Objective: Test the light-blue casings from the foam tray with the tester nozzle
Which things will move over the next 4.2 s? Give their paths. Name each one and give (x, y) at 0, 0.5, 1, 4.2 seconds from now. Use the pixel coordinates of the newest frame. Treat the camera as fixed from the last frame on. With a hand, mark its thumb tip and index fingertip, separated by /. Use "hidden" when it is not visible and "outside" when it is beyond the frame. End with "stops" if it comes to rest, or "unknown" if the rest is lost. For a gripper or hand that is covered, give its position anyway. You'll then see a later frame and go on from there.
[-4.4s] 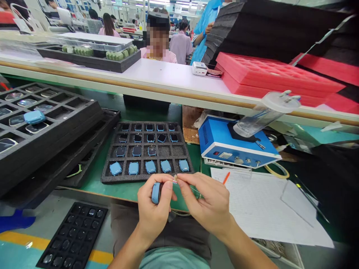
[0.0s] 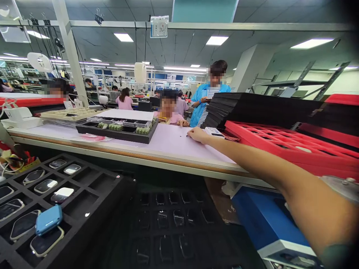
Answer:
right hand: (185, 131)/(187, 130) (185, 132)/(187, 132) (202, 131)/(202, 132) unknown

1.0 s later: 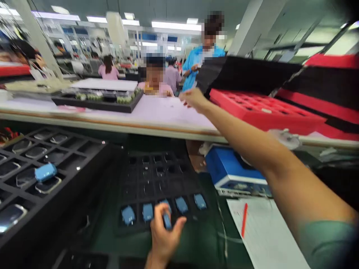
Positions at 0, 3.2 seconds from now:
left hand: (180, 218)/(170, 209) (173, 189)/(167, 186)
right hand: (179, 100)/(179, 101) outside

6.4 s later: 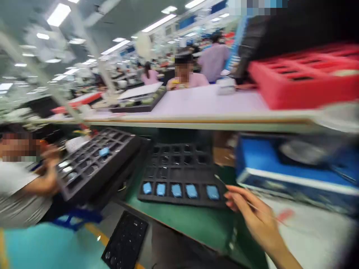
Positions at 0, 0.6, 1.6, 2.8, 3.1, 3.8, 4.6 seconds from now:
light-blue watch casing: hidden (181, 187) (186, 181) (178, 195) stops
tester nozzle on clear tube: (218, 178) (203, 211) (203, 211) (203, 211) (202, 188) (209, 160) (202, 177)
white paper sheets: (303, 239) (358, 262) outside hidden hidden hidden hidden
right hand: (232, 195)/(225, 190) outside/(276, 237) outside unknown

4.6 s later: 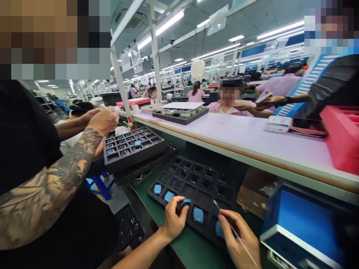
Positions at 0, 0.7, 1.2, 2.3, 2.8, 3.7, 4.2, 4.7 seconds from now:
light-blue watch casing: (184, 204) (184, 196) (181, 200) (181, 200) (187, 194) (185, 178) (192, 183) (191, 185)
tester nozzle on clear tube: (215, 203) (219, 204) (216, 204) (216, 205) (217, 203) (215, 202) (209, 198) (213, 201)
left hand: (184, 205)/(183, 198) (182, 199)/(180, 191) (181, 202)/(179, 194) (182, 203)/(181, 195) (187, 199)/(181, 190) (183, 180)/(189, 179) (193, 191)/(190, 183) (181, 179)/(180, 175)
right hand: (220, 214)/(218, 210) (220, 212)/(217, 208) (218, 214)/(215, 209) (217, 214)/(214, 210) (222, 209)/(217, 207) (224, 196)/(217, 198) (220, 194)/(212, 195) (218, 197)/(212, 197)

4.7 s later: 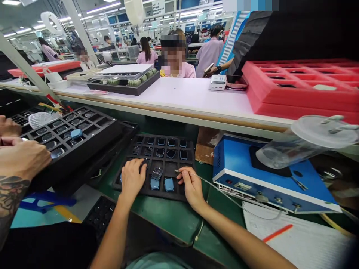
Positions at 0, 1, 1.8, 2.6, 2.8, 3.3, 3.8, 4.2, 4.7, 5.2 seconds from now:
light-blue watch casing: (148, 166) (162, 166) (173, 172) (173, 175) (175, 177) (175, 178) (176, 179) (176, 178) (170, 174) (170, 174)
tester nozzle on clear tube: (177, 171) (184, 161) (184, 171) (180, 174) (181, 174) (181, 175) (182, 176) (184, 176) (188, 172) (188, 172)
left hand: (146, 166)/(144, 161) (159, 162)/(164, 160) (172, 171)/(171, 162) (178, 179)/(171, 170) (181, 182)/(172, 169) (180, 182)/(173, 170) (180, 183)/(173, 171) (181, 183)/(173, 171) (182, 178)/(171, 166) (182, 177)/(171, 166)
right hand: (182, 171)/(177, 172) (190, 167)/(186, 164) (197, 175)/(189, 174) (192, 180)/(184, 177) (193, 181)/(185, 176) (193, 182)/(185, 177) (194, 182)/(186, 178) (194, 182)/(187, 178) (199, 179)/(190, 175) (200, 178)/(190, 175)

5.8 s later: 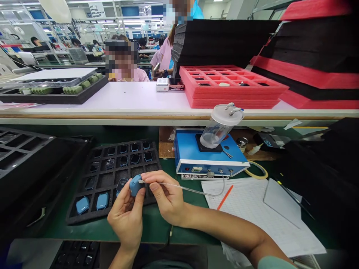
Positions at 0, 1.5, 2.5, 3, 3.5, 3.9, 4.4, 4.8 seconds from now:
light-blue watch casing: (136, 185) (135, 186) (140, 186) (135, 184) (151, 175) (149, 181) (149, 181) hidden
light-blue watch casing: (90, 183) (90, 183) (90, 183) (90, 183) (90, 183) (91, 186) (88, 184) (138, 187)
tester nozzle on clear tube: (141, 181) (141, 182) (142, 181) (143, 177) (162, 157) (156, 167) (149, 174) (143, 179)
left hand: (143, 187)/(131, 179) (142, 189)/(130, 180) (142, 188)/(131, 180) (137, 183)/(127, 179) (157, 174)/(155, 166) (93, 181)/(89, 183) (89, 180)/(85, 177) (142, 191)/(130, 171)
right hand: (153, 183)/(144, 184) (152, 185)/(144, 185) (152, 184)/(144, 184) (157, 177)/(149, 177) (175, 158)/(167, 157) (168, 165)/(162, 165) (161, 172)/(154, 173) (155, 179)/(146, 179)

